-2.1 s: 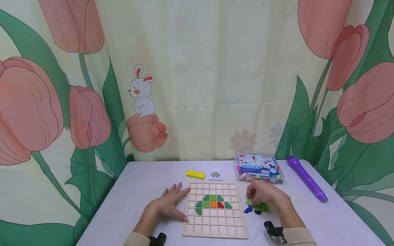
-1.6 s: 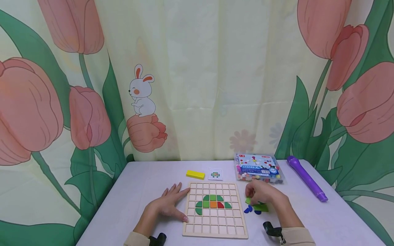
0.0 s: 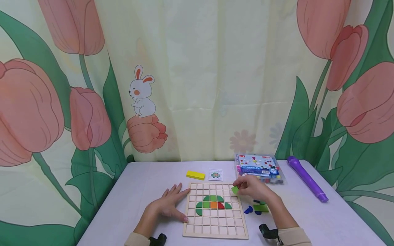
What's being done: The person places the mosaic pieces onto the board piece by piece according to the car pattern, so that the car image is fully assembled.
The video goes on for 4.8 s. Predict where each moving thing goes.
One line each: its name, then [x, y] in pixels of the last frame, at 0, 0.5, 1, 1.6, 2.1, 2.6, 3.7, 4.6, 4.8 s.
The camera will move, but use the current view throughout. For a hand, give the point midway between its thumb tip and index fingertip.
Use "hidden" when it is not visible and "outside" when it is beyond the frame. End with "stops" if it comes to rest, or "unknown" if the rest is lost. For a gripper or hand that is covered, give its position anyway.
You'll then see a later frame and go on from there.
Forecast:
light green square tile: [235, 190] [224, 187] [213, 194] [209, 200] [208, 207] [206, 211] stops
right hand: [237, 191] [226, 188] [215, 195] [209, 202] [209, 210] [207, 214] [208, 216] [223, 194] [228, 190]

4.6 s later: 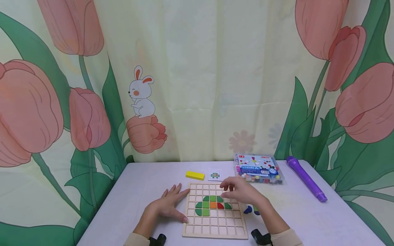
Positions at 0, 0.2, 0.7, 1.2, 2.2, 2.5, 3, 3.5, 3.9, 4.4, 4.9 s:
light green square tile: [255, 208] [255, 208] [255, 208] [255, 208] [257, 208] [257, 207] [255, 206] [251, 203] [248, 201] [243, 194] [239, 188]
right hand: [222, 194] [228, 190] [240, 190] [254, 197] [260, 208] [260, 208] [258, 206] [254, 204] [250, 202] [244, 194] [240, 189]

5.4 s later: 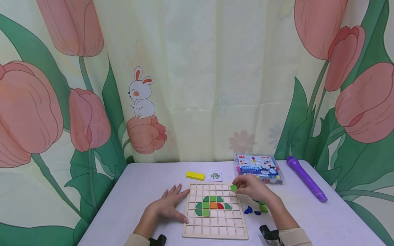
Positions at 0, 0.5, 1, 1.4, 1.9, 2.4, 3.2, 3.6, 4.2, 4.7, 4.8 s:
light green square tile: [233, 188] [228, 191] [221, 196] [217, 202] [214, 209] [214, 211] stops
right hand: [235, 190] [230, 193] [222, 199] [218, 205] [216, 211] [215, 214] [215, 216] [215, 216] [225, 199] [239, 193] [241, 195]

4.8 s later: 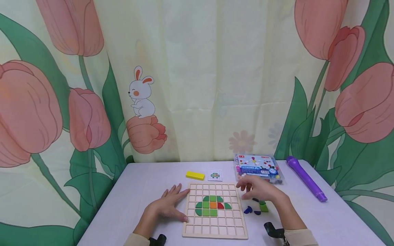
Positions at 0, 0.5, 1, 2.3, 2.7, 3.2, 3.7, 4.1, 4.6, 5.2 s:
light green square tile: [263, 208] [263, 208] [263, 208] [260, 206] [259, 205] [249, 195] [241, 191] [236, 190] [231, 193] [226, 200]
right hand: [241, 194] [256, 202] [263, 206] [262, 208] [262, 206] [250, 195] [241, 192] [237, 193] [233, 196] [227, 203]

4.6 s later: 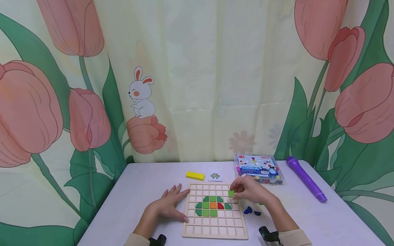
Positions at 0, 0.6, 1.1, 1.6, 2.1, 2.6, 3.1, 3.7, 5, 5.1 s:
light green square tile: [231, 193] [226, 200] [222, 208] [220, 212] stops
right hand: [233, 196] [227, 203] [224, 211] [223, 215] [223, 216] [224, 216] [226, 205] [240, 193] [262, 202] [263, 202]

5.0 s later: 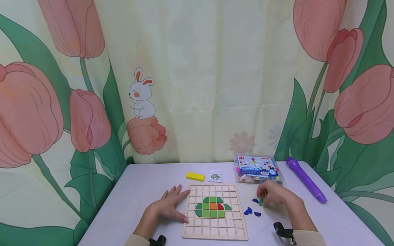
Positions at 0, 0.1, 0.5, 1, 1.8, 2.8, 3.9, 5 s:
dark green quarter-circle tile: [261, 202] [261, 202] [261, 201] [261, 201] [261, 201] [242, 193] [233, 197] [228, 210]
right hand: [262, 203] [263, 203] [264, 203] [264, 203] [263, 201] [242, 197] [232, 195] [228, 209]

